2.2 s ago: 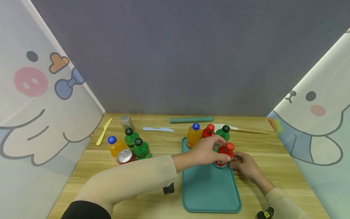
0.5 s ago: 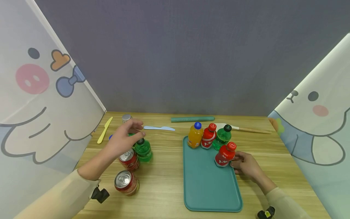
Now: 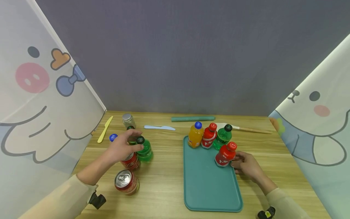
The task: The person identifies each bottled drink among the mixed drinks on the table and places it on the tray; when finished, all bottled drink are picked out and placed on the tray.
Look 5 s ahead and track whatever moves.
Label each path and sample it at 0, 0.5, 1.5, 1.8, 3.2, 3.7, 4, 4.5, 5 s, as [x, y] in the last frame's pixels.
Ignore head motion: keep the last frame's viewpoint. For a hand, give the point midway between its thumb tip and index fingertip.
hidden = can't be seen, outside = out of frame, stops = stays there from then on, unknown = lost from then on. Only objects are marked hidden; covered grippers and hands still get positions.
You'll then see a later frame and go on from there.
green soda bottle with black cap: [144, 150] [144, 150] [157, 151] [161, 152] [163, 151] [169, 146] [179, 146] [198, 150] [209, 154]
left hand: [139, 141] [140, 143] [155, 146] [159, 148] [163, 145] [170, 140] [181, 140] [203, 145] [216, 150]

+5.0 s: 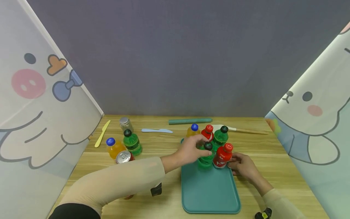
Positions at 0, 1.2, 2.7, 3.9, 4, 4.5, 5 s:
left hand: [212, 151] [217, 154] [155, 144] [99, 138] [100, 139] [108, 147] [112, 147]
right hand: [230, 164] [230, 164] [232, 168] [233, 174] stops

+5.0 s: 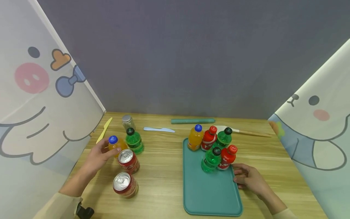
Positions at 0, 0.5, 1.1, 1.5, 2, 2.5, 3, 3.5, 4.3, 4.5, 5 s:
orange soda bottle with blue cap: [118, 145] [117, 146] [115, 147] [113, 147] [109, 143] [107, 137] [124, 135] [151, 141] [184, 153] [188, 156] [194, 157]
left hand: [114, 145] [113, 146] [110, 145] [107, 144] [100, 138] [99, 132] [118, 130] [150, 136] [188, 147] [192, 150] [199, 154]

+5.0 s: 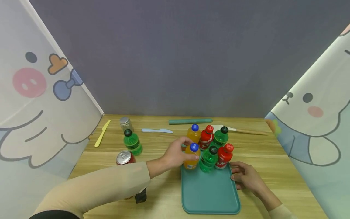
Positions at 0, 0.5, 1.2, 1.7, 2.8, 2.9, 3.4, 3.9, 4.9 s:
left hand: [196, 153] [198, 156] [197, 156] [188, 152] [128, 124] [124, 123] [121, 128] [126, 133] [129, 138]

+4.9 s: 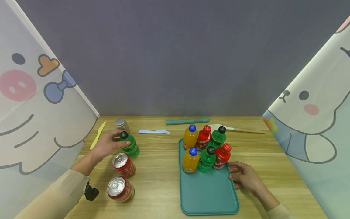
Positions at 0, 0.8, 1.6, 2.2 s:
green soda bottle with black cap: [129, 144] [130, 140] [150, 148] [175, 165]
left hand: [125, 140] [127, 136] [148, 146] [179, 163]

